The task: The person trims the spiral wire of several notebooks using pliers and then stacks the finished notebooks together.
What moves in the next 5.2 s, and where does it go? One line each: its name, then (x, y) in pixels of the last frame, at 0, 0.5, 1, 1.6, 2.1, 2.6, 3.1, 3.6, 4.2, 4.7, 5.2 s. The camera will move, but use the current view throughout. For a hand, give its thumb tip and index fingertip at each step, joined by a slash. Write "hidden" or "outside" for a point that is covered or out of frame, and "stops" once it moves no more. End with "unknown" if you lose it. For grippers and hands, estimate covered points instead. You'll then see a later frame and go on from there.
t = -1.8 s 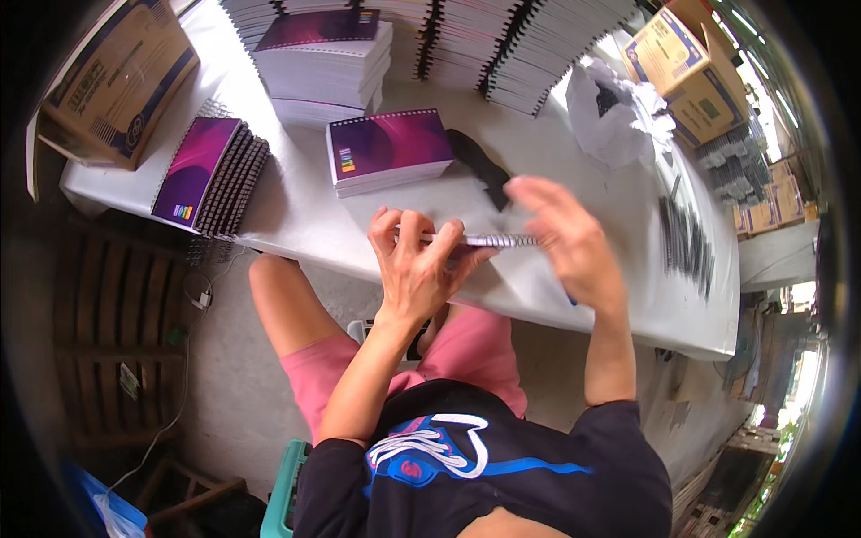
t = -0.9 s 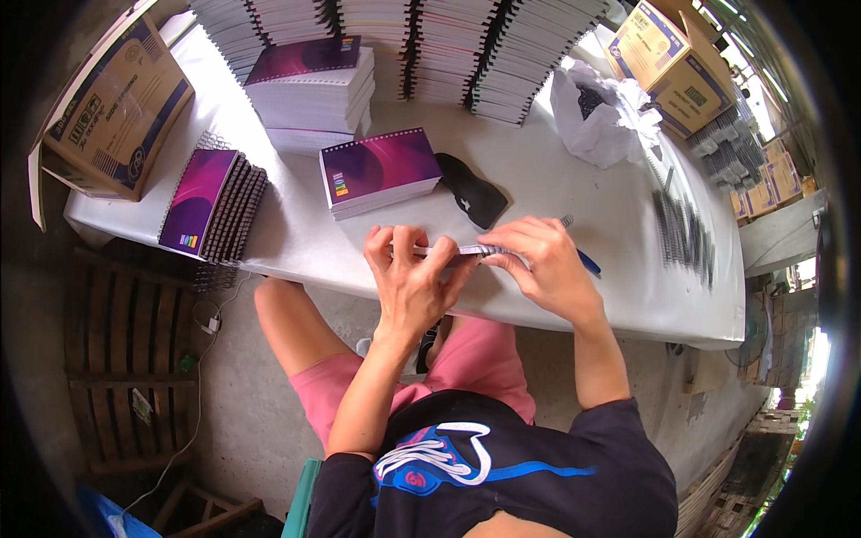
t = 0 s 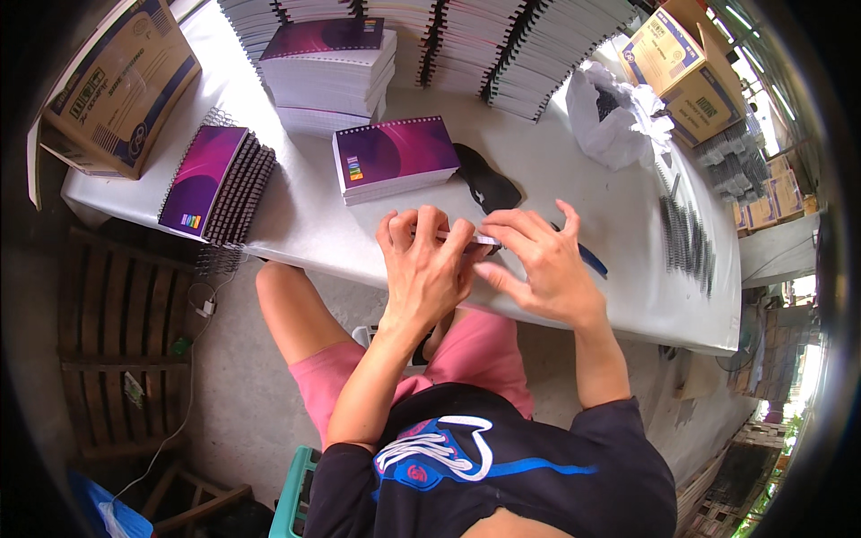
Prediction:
purple spiral notebook: (460, 241) (459, 260) (466, 257) (475, 264) (465, 255) (480, 256) (455, 231) (454, 229) (451, 222) (245, 199) (200, 193)
black rubber pad: (486, 179) (486, 179) (545, 282) (533, 246) (470, 226) (506, 176) stops
blue-handled pliers: (588, 256) (588, 256) (588, 256) (588, 256) (588, 256) (588, 256) (541, 284) (490, 304) (585, 259) (592, 253) (592, 253)
black spiral wire coil: (525, 243) (540, 286) (546, 296) (519, 274) (496, 264) (494, 249) (470, 216) (467, 213) (459, 190) (226, 158) hidden
left hand: (468, 252)/(464, 235) (486, 273)/(454, 251) (496, 280)/(455, 253) (491, 278)/(442, 230) (490, 274)/(422, 203) (458, 245)/(436, 214) (455, 239)/(394, 193) (437, 247)/(355, 218) (413, 227)/(346, 192) (180, 269)/(151, 235) (151, 241)/(165, 205)
right hand: (485, 259)/(494, 243) (505, 193)/(499, 172) (533, 259)/(517, 264) (520, 245)/(499, 231) (484, 229)/(465, 217) (561, 229)/(592, 188) (516, 310)/(526, 258) (478, 328)/(474, 277) (576, 274)/(586, 244) (310, 154)/(316, 77) (166, 215)/(151, 201)

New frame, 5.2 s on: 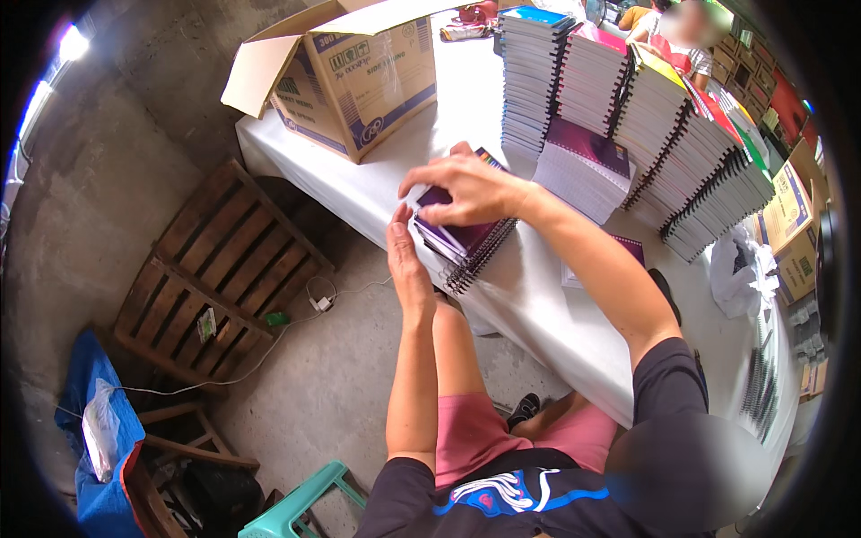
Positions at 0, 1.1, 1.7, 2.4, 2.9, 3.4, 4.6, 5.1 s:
purple spiral notebook: (460, 215) (479, 207) stops
purple spiral notebook: (622, 250) (622, 250) (609, 245) (611, 252) (624, 252) (613, 326) (612, 328) (623, 333)
black spiral wire coil: hidden hidden (765, 350) (637, 286) (653, 287) (647, 347) (655, 351) (661, 358)
left hand: (390, 226)/(401, 203) (404, 181)/(370, 153) (601, 261)/(591, 251) (599, 279)/(624, 247) (621, 257)/(633, 210) (600, 336)/(619, 323) (628, 348)/(626, 303) (632, 351)/(621, 325)
right hand: (426, 215)/(407, 193) (743, 380)/(760, 370) (761, 361)/(765, 349) (634, 301)/(635, 269) (655, 235)/(644, 229) (635, 350)/(643, 308) (643, 353)/(647, 337) (656, 354)/(649, 340)

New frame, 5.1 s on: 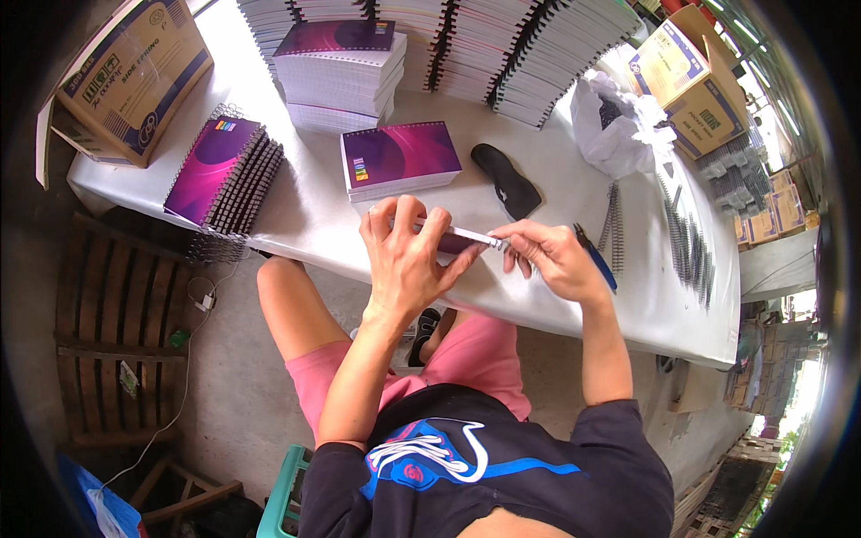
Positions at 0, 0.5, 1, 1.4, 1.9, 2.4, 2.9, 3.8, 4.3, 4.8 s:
purple spiral notebook: (444, 237) (458, 254) (458, 262) (458, 262) (468, 250) (467, 247) (472, 247) (466, 248) (464, 263) (463, 260)
black rubber pad: (507, 180) (506, 185) (523, 244) (509, 259) (488, 205) (488, 205) (488, 205) (488, 205) (485, 189) (549, 287)
black spiral wire coil: (518, 250) (542, 277) (534, 283) (542, 292) (530, 252) (527, 250) (538, 252) (523, 257) (539, 296) (549, 296)
left hand: (474, 251)/(445, 226) (494, 268)/(449, 248) (495, 281)/(447, 255) (493, 279)/(450, 257) (490, 257)/(462, 241) (490, 254)/(461, 246) (493, 255)/(462, 245) (480, 259)/(463, 238) (493, 278)/(445, 248) (493, 285)/(450, 253)
right hand: (509, 247)/(494, 232) (530, 206)/(521, 171) (515, 253)/(502, 246) (520, 248)/(507, 238) (515, 255)/(522, 239) (513, 250)/(519, 229) (518, 255)/(527, 234) (497, 253)/(500, 248) (501, 222)/(503, 188) (543, 256)/(543, 248)

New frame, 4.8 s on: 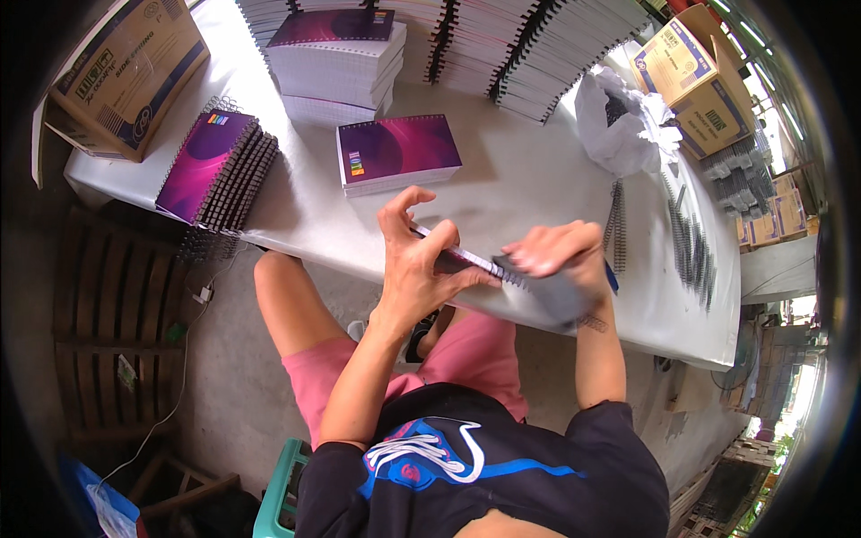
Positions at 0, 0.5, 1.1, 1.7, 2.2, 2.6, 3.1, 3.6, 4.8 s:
purple spiral notebook: (460, 258) (466, 256) (463, 256) (462, 258) (464, 226) (476, 227) (484, 230) (427, 223) (204, 168)
black rubber pad: (549, 289) (497, 237) (467, 237) (503, 193) stops
blue-handled pliers: (609, 274) (609, 274) (609, 274) (588, 250) (559, 268) (508, 289) (498, 339) (551, 274) (575, 282)
black spiral wire coil: (549, 297) (514, 278) (496, 267) (483, 260) (483, 218) (487, 230) (502, 236) (434, 188) (186, 152)
left hand: (491, 284)/(447, 252) (487, 280)/(447, 244) (482, 274)/(413, 201) (435, 239)/(421, 225) (452, 246)/(439, 220) (453, 260)/(460, 235) (471, 269)/(464, 256) (342, 239)/(344, 223) (140, 199)/(181, 160)
right hand: (543, 256)/(543, 248) (514, 241)/(504, 232) (488, 229)/(469, 221) (558, 253)/(586, 225) (549, 284)/(557, 250) (491, 318)/(492, 276) (517, 327)/(484, 312) (527, 269)/(549, 229) (243, 86)/(238, 107)

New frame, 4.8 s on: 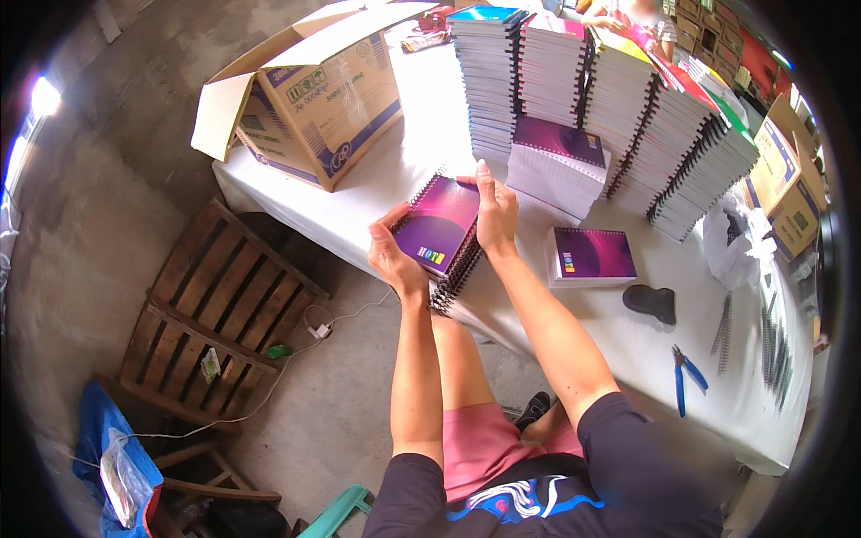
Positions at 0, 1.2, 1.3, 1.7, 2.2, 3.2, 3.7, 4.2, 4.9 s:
purple spiral notebook: (593, 253) (591, 238) (594, 239) (598, 243) (598, 229) (594, 309) (601, 325) (597, 327) (606, 332)
black spiral wire coil: hidden (737, 327) (745, 315) (632, 276) (645, 282) (625, 330) (666, 321) (659, 330) (658, 354)
left hand: (366, 227)/(401, 207) (578, 250)/(568, 243) (576, 241)/(572, 236) (581, 273)/(595, 245) (578, 239)/(598, 223) (573, 330)/(598, 308) (606, 331)/(591, 310) (630, 339)/(602, 316) (633, 350)/(620, 318)
right hand: (483, 165)/(461, 179) (739, 320)/(742, 313) (745, 316)/(749, 305) (624, 281)/(623, 254) (645, 238)/(629, 233) (616, 332)/(618, 308) (669, 327)/(658, 311) (656, 334)/(650, 319) (653, 358)/(646, 340)

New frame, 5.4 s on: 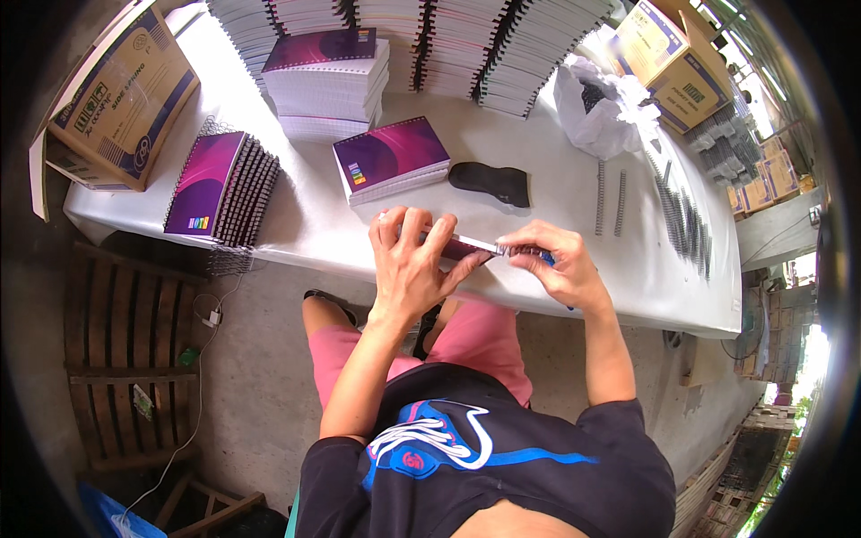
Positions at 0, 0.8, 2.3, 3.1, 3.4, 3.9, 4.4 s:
purple spiral notebook: (448, 243) (447, 250) (463, 243) (459, 242) (457, 249) (457, 231) (450, 211)
black rubber pad: (490, 183) (538, 192) (504, 208) (440, 208) (489, 176) stops
blue-handled pliers: (557, 268) (557, 268) (557, 268) (557, 268) (557, 268) (527, 282) (498, 302)
black spiral wire coil: (527, 252) (525, 271) (504, 252) (480, 245) (473, 244) (478, 219) (469, 213)
left hand: (477, 257)/(448, 226) (479, 263)/(435, 241) (475, 257)/(426, 220) (473, 258)/(407, 201) (444, 242)/(417, 220) (456, 238)/(443, 217) (446, 254)/(442, 240)
right hand: (512, 261)/(502, 240) (517, 212)/(503, 191) (500, 214)/(484, 206) (457, 209)/(441, 195) (540, 235)/(565, 195) (510, 292)/(523, 247) (476, 311)/(486, 268)

